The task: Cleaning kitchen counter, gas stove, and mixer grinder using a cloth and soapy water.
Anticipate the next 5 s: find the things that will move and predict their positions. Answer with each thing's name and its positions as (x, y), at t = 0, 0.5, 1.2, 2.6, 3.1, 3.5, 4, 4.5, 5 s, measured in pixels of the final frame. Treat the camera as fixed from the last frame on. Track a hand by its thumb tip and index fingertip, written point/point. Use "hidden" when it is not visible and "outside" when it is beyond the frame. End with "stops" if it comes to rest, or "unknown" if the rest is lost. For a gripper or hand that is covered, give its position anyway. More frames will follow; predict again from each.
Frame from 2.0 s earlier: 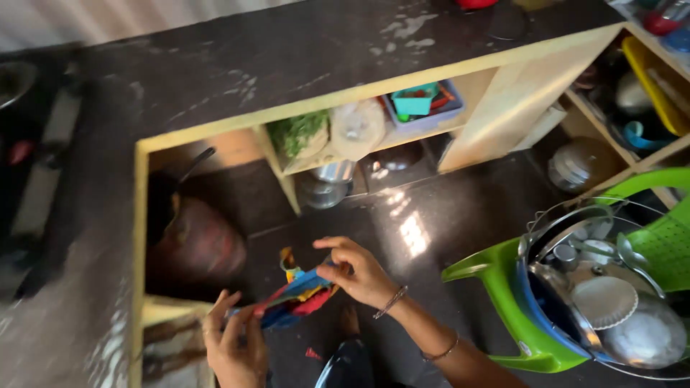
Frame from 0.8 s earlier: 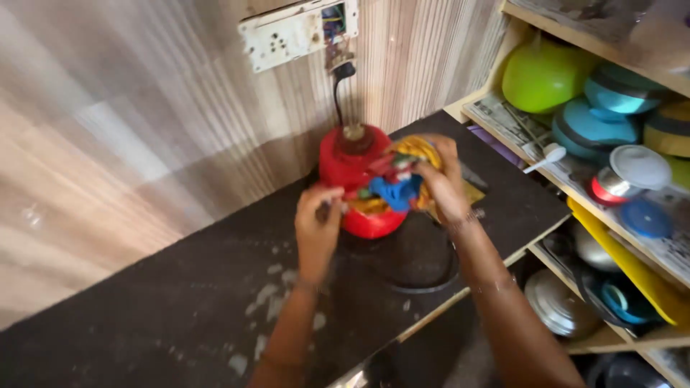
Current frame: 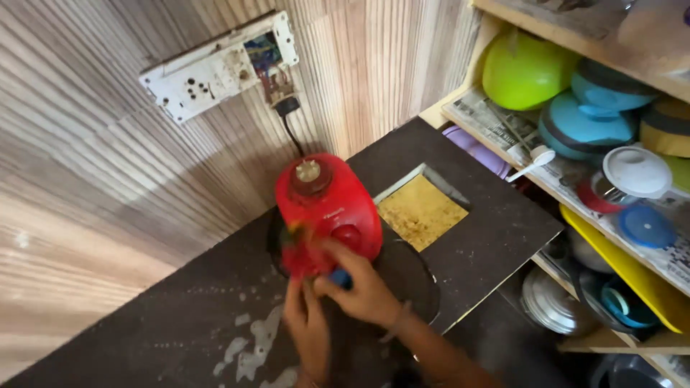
multicolored cloth: (310, 259) (377, 180) (392, 231) (382, 255) (364, 261) (355, 179) (375, 257) (425, 199) (319, 288)
red mixer grinder base: (329, 210) (353, 213) (341, 193) (310, 265) (310, 265) (310, 265) (310, 265) (366, 228) (250, 297)
left hand: (311, 284)/(312, 273) (320, 215)/(298, 205) (309, 217)/(293, 200) (254, 284)/(233, 263) (243, 387)/(244, 362) outside outside (345, 276)/(328, 259) (218, 305)/(199, 295)
right hand: (324, 283)/(319, 252) (368, 193)/(370, 164) (388, 245)/(392, 220) (396, 278)/(379, 267) (372, 278)/(355, 269) (331, 212)/(327, 200) (395, 283)/(387, 270) (413, 171)/(403, 163) (310, 266)/(300, 249)

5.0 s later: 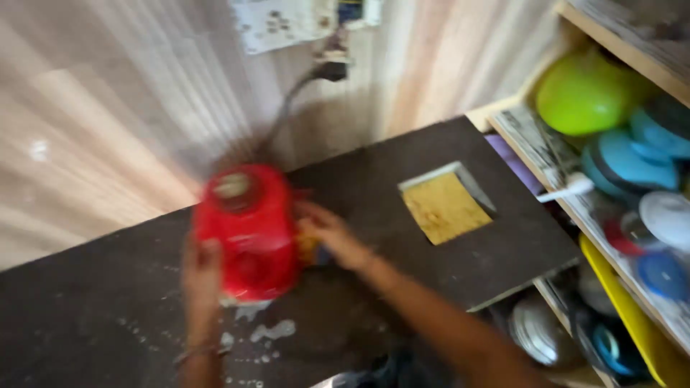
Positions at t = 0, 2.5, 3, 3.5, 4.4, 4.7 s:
multicolored cloth: (310, 244) (512, 229) (414, 278) (340, 298) (386, 211) (380, 197)
red mixer grinder base: (248, 233) hidden hidden (176, 251) (166, 259) (195, 242)
right hand: (306, 221)/(299, 205) (527, 215)/(541, 203) (410, 273)/(417, 254) (374, 265)/(359, 279) (364, 177)/(364, 155) (351, 180)/(358, 162)

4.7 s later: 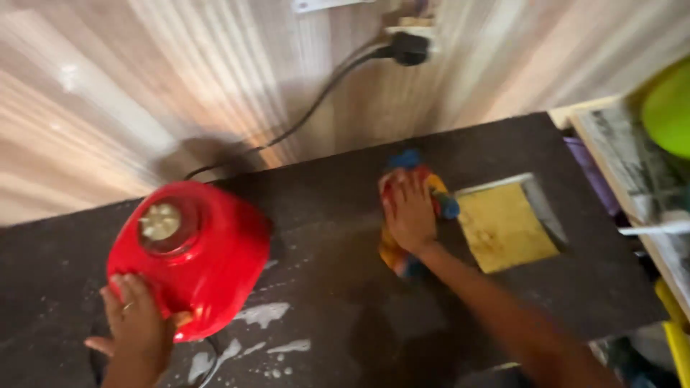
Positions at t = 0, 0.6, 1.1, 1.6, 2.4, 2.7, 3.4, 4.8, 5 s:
multicolored cloth: (412, 210) (316, 189) (313, 235) (330, 320) (306, 280) (373, 318) (410, 323) stops
red mixer grinder base: (189, 259) (205, 243) (194, 249) (193, 256) (185, 249) (163, 251) (178, 248) (182, 233) (188, 234)
square yellow and brown cardboard piece: (505, 226) (505, 226) (505, 226) (505, 226) (505, 226) (505, 226) (499, 224) (541, 204) (544, 207)
left hand: (192, 312)/(130, 276) (217, 291)/(156, 261) (206, 290)/(136, 265) (206, 288)/(143, 260) (180, 299)/(129, 269) (156, 298)/(106, 264) (174, 287)/(115, 254) (183, 268)/(120, 239) (189, 269)/(130, 237)
right hand: (384, 200)/(395, 176) (288, 183)/(295, 163) (293, 252)/(276, 244) (338, 297)/(325, 279) (297, 299)/(292, 270) (396, 328)/(396, 294) (468, 260)/(479, 252) (583, 215)/(585, 209) (605, 228)/(609, 222)

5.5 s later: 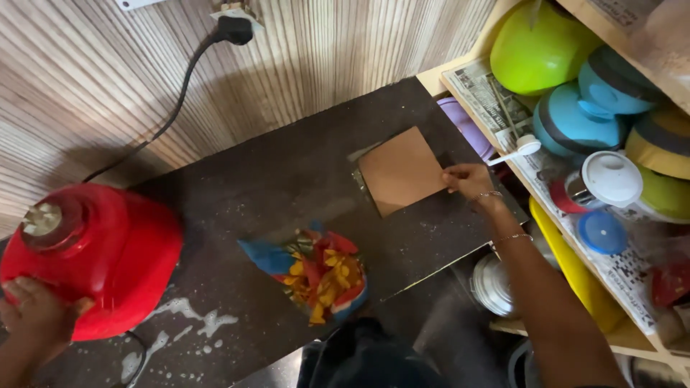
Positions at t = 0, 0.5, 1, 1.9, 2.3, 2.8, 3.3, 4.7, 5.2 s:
red mixer grinder base: (92, 260) (100, 257) (97, 258) (98, 271) (93, 263) (89, 266) (90, 266) (153, 238) (143, 239)
square yellow and brown cardboard piece: (402, 170) (407, 169) (406, 168) (395, 159) (392, 164) (391, 166) (383, 166) (319, 161) (319, 161)
left hand: (95, 299)/(20, 275) (103, 299)/(29, 274) (96, 302)/(23, 277) (92, 318)/(61, 314) (87, 306)/(17, 281) (80, 315)/(10, 291) (80, 319)/(14, 297) (37, 264)/(74, 248) (48, 218)/(96, 207)
right hand: (444, 176)/(445, 171) (448, 177)/(449, 174) (451, 176)/(450, 172) (430, 164)/(432, 156) (428, 165)/(430, 158) (429, 168)/(431, 160) (409, 189)/(421, 168) (201, 257)/(210, 232) (219, 209)/(194, 210)

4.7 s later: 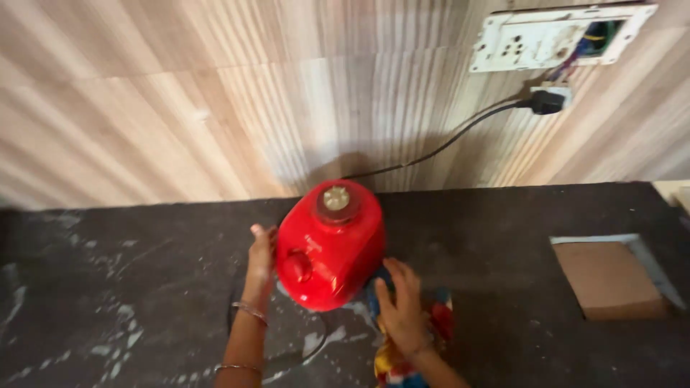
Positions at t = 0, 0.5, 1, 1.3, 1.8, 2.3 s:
multicolored cloth: (415, 339) (415, 339) (415, 339) (415, 339) (415, 339) (361, 350)
red mixer grinder base: (330, 245) (336, 245) (409, 226) (521, 234) (519, 241) (519, 241)
left hand: (258, 229)/(276, 226) (295, 203)/(318, 206) (362, 216)/(355, 185) (483, 238)/(460, 209) (464, 264)/(438, 238) (288, 354)/(291, 345)
right hand: (377, 284)/(385, 263) (398, 247)/(371, 236) (479, 208)/(439, 189) (574, 204)/(535, 205) (585, 227)/(580, 223) (393, 373)/(379, 347)

